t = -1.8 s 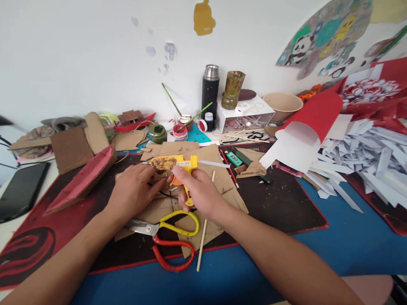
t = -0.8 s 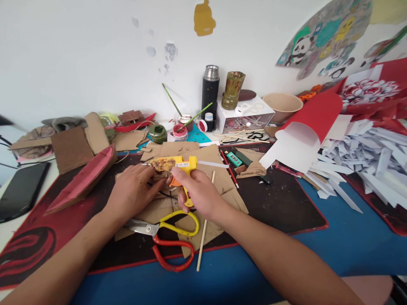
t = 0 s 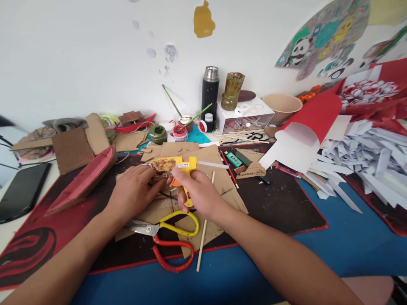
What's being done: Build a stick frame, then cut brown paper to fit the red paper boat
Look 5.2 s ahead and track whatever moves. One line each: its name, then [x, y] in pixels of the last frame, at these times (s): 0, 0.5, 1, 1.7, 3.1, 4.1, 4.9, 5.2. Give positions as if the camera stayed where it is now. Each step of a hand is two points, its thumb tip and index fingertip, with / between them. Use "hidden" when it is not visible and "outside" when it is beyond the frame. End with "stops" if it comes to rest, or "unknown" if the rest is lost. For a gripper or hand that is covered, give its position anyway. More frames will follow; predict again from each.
small wooden stick frame: hidden hidden [159, 178] [159, 178] [153, 173] [88, 202] [103, 196] [103, 197]
left hand: [162, 177]/[157, 181] [162, 177]/[157, 181] [149, 177]/[147, 169] [152, 182]/[152, 180] [151, 175]/[148, 173] [92, 197]/[95, 196] [111, 196]/[115, 190] [94, 191]/[99, 189]
right hand: [170, 167]/[170, 184] [170, 166]/[169, 184] [171, 164]/[172, 181] [171, 166]/[172, 181] [169, 166]/[170, 184] [165, 171]/[170, 188] [164, 173]/[170, 188] [164, 174]/[169, 189]

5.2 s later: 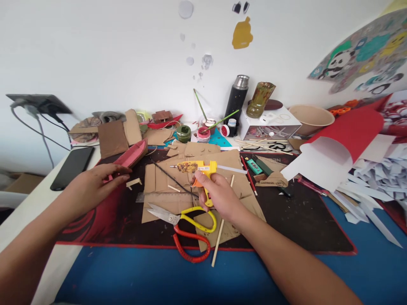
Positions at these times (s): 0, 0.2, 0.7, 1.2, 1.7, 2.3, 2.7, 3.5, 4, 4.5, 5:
small wooden stick frame: [134, 182] [134, 182] [137, 182] [137, 182] [135, 175] [179, 178] [183, 178] [185, 179] stops
left hand: [130, 175]/[131, 174] [133, 177]/[133, 177] [136, 180]/[136, 181] [138, 180]/[137, 182] [139, 175]/[136, 176] [180, 177]/[176, 179] [185, 178]/[182, 180] [188, 177]/[183, 180] stops
right hand: [193, 170]/[193, 185] [193, 170]/[193, 184] [192, 170]/[192, 185] [191, 170]/[192, 186] [186, 176]/[195, 189] [193, 168]/[190, 180] [193, 168]/[193, 181] [189, 175]/[195, 182] [187, 178]/[195, 184] stops

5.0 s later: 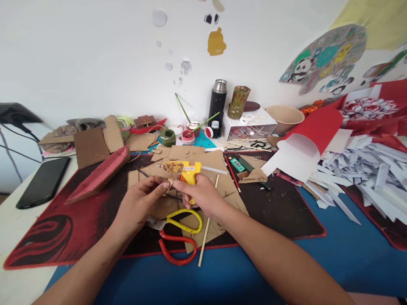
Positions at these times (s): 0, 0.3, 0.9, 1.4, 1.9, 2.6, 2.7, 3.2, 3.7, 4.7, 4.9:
small wooden stick frame: [170, 183] [170, 183] [171, 184] [170, 184] [170, 185] [119, 185] stops
left hand: [172, 182]/[170, 185] [172, 183]/[169, 186] [172, 183]/[170, 187] [171, 184]/[169, 186] [171, 184]/[169, 188] [122, 182]/[119, 186] [122, 182]/[120, 187] [116, 179]/[116, 183] [115, 184]/[114, 184] [115, 184]/[118, 183] [116, 184]/[118, 185]

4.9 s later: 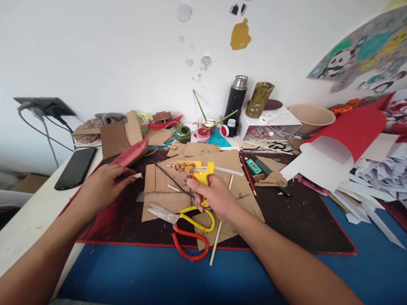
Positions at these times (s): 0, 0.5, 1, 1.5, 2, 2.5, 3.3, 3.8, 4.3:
small wooden stick frame: [137, 175] [137, 175] [137, 176] [137, 176] [137, 176] [134, 171] [149, 159] [149, 159] [149, 165]
left hand: [135, 175]/[136, 176] [135, 176]/[136, 176] [136, 176]/[136, 176] [134, 177]/[136, 175] [135, 176]/[136, 176] [133, 174]/[130, 174] [150, 158]/[148, 155] [147, 161]/[145, 158] [146, 165]/[149, 163]
right hand: [183, 180]/[188, 185] [183, 181]/[186, 185] [182, 182]/[187, 188] [181, 182]/[187, 189] [180, 182]/[187, 190] [181, 181]/[188, 190] [184, 176]/[189, 187] [187, 173]/[191, 184] [189, 172]/[193, 182]

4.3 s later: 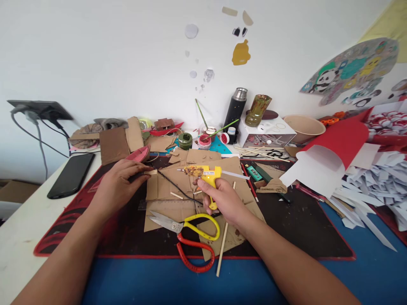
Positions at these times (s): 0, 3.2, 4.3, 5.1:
yellow hot glue gun: [207, 175] [103, 207] stops
small wooden stick frame: [152, 172] hidden [204, 182] [201, 180]
right hand: [195, 180]/[198, 189] [199, 182]/[201, 188] [224, 217]/[223, 207] [221, 176]/[221, 176]

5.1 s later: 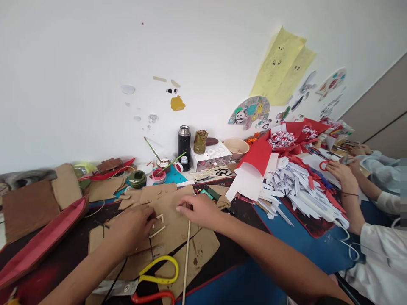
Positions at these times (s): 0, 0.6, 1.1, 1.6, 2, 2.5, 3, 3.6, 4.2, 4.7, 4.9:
small wooden stick frame: [159, 218] [145, 219] [146, 217] [153, 211] [155, 209] [159, 210] stops
green paintbrush with brown tip: [153, 151] [150, 146] [159, 144] [165, 149] [189, 159] [189, 192] [190, 193] [188, 194] [191, 194] [190, 194] [193, 194]
left hand: [152, 218]/[154, 222] [136, 220]/[139, 223] [137, 219]/[140, 219] [144, 212]/[147, 214] [148, 210]/[149, 210] [155, 213]/[153, 210] [154, 214]/[152, 210] [154, 214]/[152, 210] [155, 216]/[152, 211] [157, 214]/[150, 212] [157, 214]/[147, 211]
right hand: [176, 210]/[177, 209] [148, 156]/[155, 153] [154, 146]/[159, 149] [161, 147]/[162, 150] [181, 152]/[180, 162] [193, 180]/[188, 191] [195, 181]/[190, 192] [193, 182]/[189, 194] [196, 182]/[191, 192] stops

